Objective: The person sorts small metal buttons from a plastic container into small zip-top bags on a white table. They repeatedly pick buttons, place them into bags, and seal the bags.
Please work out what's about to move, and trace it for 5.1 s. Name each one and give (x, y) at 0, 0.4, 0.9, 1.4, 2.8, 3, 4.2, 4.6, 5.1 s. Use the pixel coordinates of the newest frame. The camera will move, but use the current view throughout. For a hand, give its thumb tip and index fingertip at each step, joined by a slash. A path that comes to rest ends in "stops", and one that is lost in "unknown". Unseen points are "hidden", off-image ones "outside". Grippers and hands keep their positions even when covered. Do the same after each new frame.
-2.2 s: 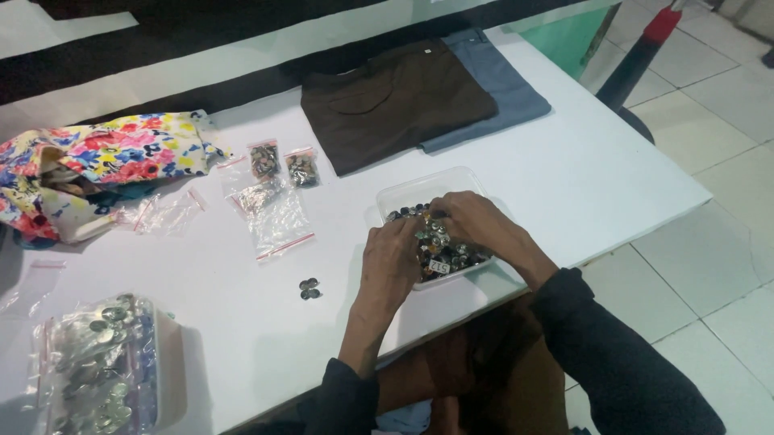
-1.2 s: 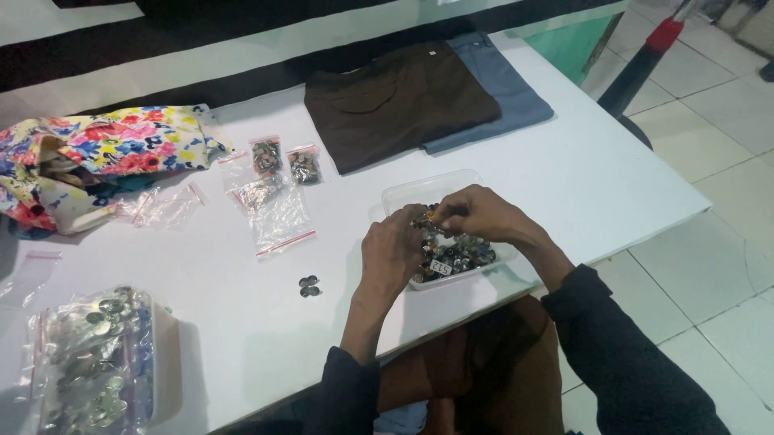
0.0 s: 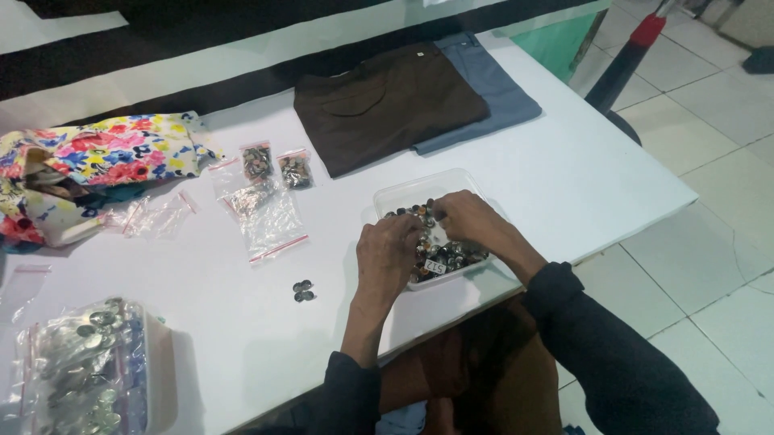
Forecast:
left hand: (416, 233)/(419, 227) (414, 232)/(417, 226) (413, 230)/(418, 225) (415, 231)/(421, 228) (410, 228)/(415, 225) (409, 228)/(415, 226) (294, 315)/(294, 304) (296, 319)/(294, 304) (298, 317)/(277, 301)
right hand: (443, 224)/(437, 221) (432, 206)/(424, 201) (440, 200)/(429, 195) (438, 211)/(434, 203) (419, 221)/(406, 206) (414, 220)/(402, 206) (315, 303)/(310, 295) (315, 302)/(311, 292) (328, 307)/(324, 295)

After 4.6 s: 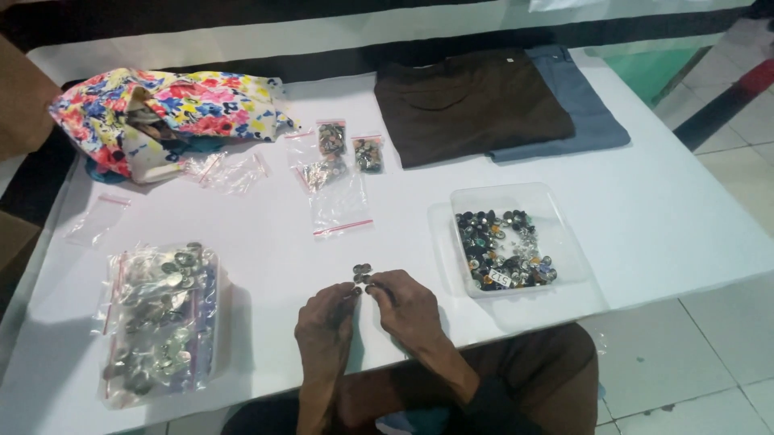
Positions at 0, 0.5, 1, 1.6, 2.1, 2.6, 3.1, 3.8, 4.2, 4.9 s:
dark metal button: hidden hidden hidden hidden hidden hidden hidden (501, 215) (493, 214) (375, 289)
left hand: (351, 303)/(352, 287) (358, 302)/(342, 282) (483, 254)/(490, 244) (463, 235)/(482, 224) (463, 234)/(481, 219) (477, 236)/(482, 220) (491, 227)/(487, 219) (492, 218)/(496, 212) (478, 234)/(485, 228) (363, 299)/(357, 288)
right hand: (374, 290)/(371, 279) (399, 299)/(397, 286) (477, 241)/(465, 235) (526, 229)/(515, 228) (486, 222)/(486, 217) (499, 223)/(484, 219) (492, 238)/(487, 235) (509, 221)/(501, 208) (499, 219)/(498, 207) (376, 297)/(372, 280)

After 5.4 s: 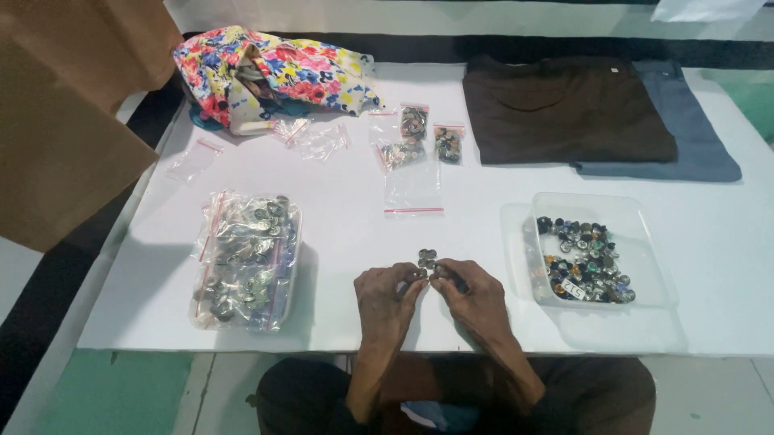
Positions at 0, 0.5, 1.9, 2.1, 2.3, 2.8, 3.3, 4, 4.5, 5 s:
small clear zip-top bag: (329, 141) (329, 141) (329, 141) (329, 141) (329, 141) (322, 141) (319, 151) (325, 164) (344, 189) (407, 232)
left hand: (424, 284)/(418, 272) (428, 286)/(416, 268) (386, 256)/(369, 220) (391, 247)/(368, 216) (389, 248)/(370, 218) (384, 252)/(372, 221) (391, 254)/(375, 221) (378, 259)/(365, 227) (377, 241)/(352, 218) (389, 235)/(389, 231)
right hand: (438, 284)/(440, 262) (436, 284)/(440, 262) (338, 169)/(343, 158) (325, 162)/(338, 142) (316, 157)/(330, 144) (318, 155)/(323, 151) (328, 150)/(327, 152) (326, 159)/(322, 150) (354, 184)/(353, 179) (424, 252)/(416, 244)

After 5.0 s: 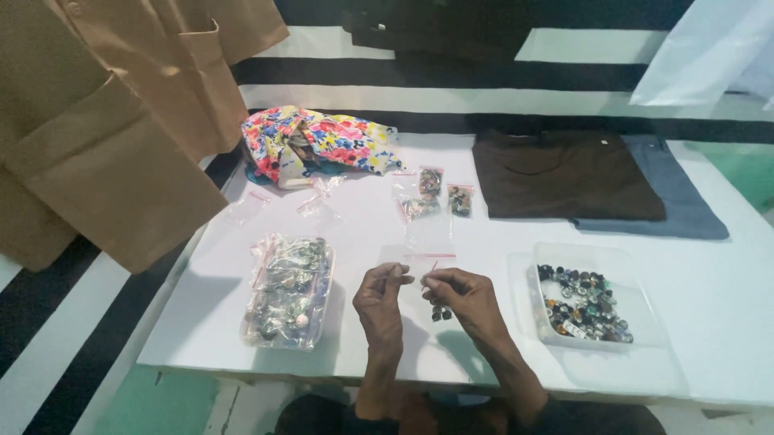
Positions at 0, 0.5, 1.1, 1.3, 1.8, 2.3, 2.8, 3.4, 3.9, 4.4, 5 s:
small clear zip-top bag: (415, 268) (440, 280) (451, 308) (452, 304) (450, 308) (454, 365) (441, 362) (406, 323) (416, 302) (421, 299) (404, 298)
dark metal button: hidden hidden hidden hidden hidden (446, 286) (446, 286) (444, 295) (458, 281) (424, 278) hidden
left hand: (399, 268)/(399, 266) (458, 305)/(441, 293) (452, 315)/(458, 303) (449, 317)/(450, 301) (442, 333)/(459, 308) (438, 390)/(451, 371) (426, 373)/(430, 361) (404, 325)/(396, 318) (409, 301)/(412, 299) (417, 295)/(418, 289) (397, 296)/(395, 291)
right hand: (428, 283)/(422, 277) (461, 307)/(457, 304) (472, 316)/(464, 314) (473, 337)/(466, 315) (482, 326)/(460, 317) (481, 369)/(464, 365) (468, 353)/(453, 340) (454, 292)/(446, 299) (459, 283)/(456, 277) (433, 288)/(426, 284) (454, 305)/(443, 297)

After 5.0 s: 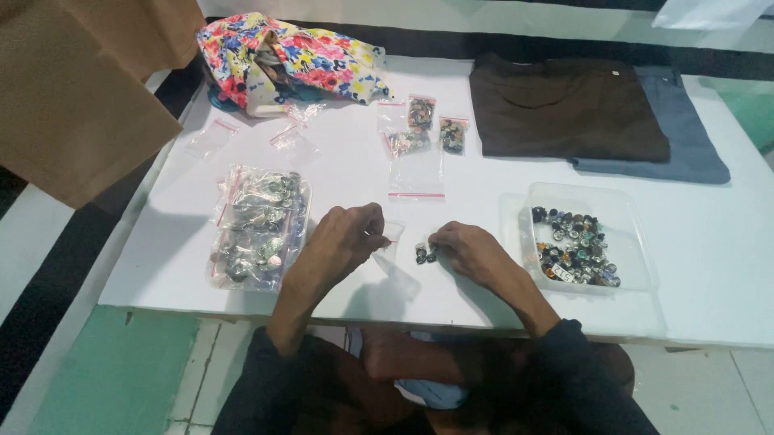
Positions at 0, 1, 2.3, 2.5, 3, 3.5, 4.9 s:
small clear zip-top bag: (388, 244) (381, 242) (382, 244) (387, 249) (368, 241) (380, 246) (346, 239)
dark metal button: (421, 247) (421, 247) (421, 247) (421, 247) (421, 247) (421, 247) (381, 229)
dark metal button: (421, 253) (421, 253) (421, 253) (421, 253) (412, 254) (410, 233) hidden
dark metal button: (432, 259) hidden (407, 232) (387, 231) hidden hidden hidden
left hand: (380, 243)/(378, 236) (374, 243)/(372, 236) (374, 247)/(375, 241) (384, 251)/(383, 241) (361, 246)/(359, 239) (373, 248)/(371, 241) (341, 247)/(338, 241)
right hand: (441, 252)/(429, 243) (436, 262)/(430, 252) (414, 238)/(409, 227) (396, 231)/(386, 219) (418, 270)/(411, 256) (408, 237)/(405, 223) (381, 226)/(377, 219)

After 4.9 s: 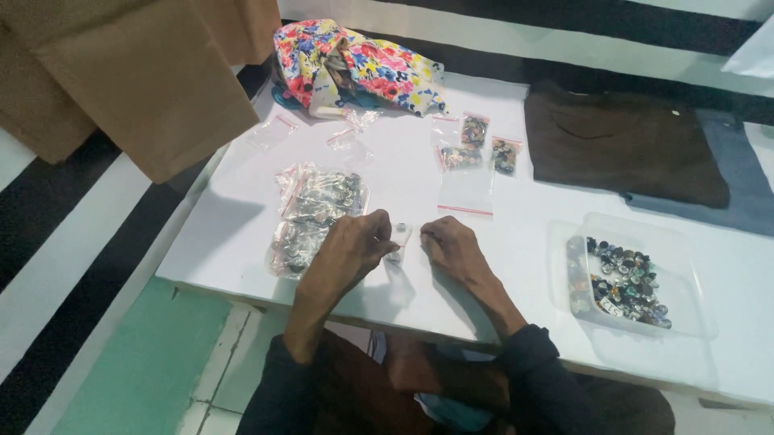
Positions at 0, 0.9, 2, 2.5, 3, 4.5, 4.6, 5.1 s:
small clear zip-top bag: (398, 243) (397, 238) (442, 247) (457, 270) (437, 272) (306, 238) stops
left hand: (392, 250)/(390, 244) (392, 244)/(385, 242) (435, 243)/(430, 243) (457, 253)/(450, 221) (437, 250)/(437, 250) (288, 220)/(286, 212) (287, 221)/(282, 207) (286, 215)/(283, 205)
right hand: (425, 236)/(421, 228) (398, 230)/(396, 214) (445, 253)/(443, 232) (457, 264)/(443, 260) (447, 272)/(439, 264) (320, 272)/(320, 239) stops

